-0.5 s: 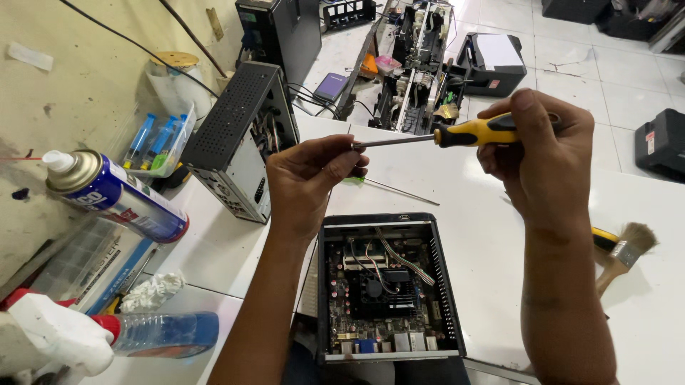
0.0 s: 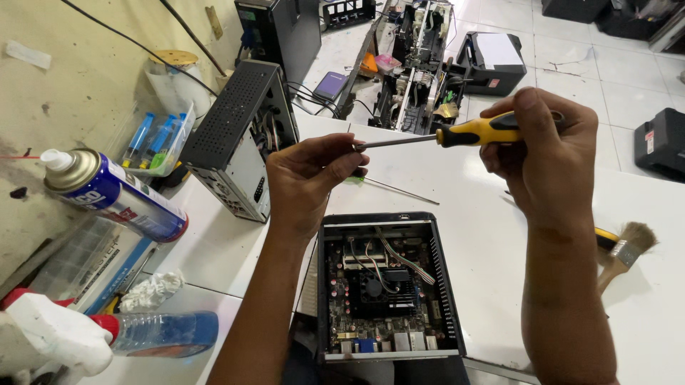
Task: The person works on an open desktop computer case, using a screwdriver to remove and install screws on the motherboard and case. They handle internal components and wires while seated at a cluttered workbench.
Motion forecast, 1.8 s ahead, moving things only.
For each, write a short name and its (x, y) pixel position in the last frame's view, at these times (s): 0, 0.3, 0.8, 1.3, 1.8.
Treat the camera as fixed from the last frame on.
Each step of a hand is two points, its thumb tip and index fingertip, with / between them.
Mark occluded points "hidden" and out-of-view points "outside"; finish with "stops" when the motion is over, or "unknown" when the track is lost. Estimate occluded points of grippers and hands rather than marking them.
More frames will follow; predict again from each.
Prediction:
small metal screw: (358, 147) (364, 154) (364, 155) (367, 158) (368, 159)
left hand: (358, 162)/(351, 140) (365, 168)/(360, 151) (365, 169)/(359, 149) (370, 172)/(364, 153) (371, 172)/(366, 152)

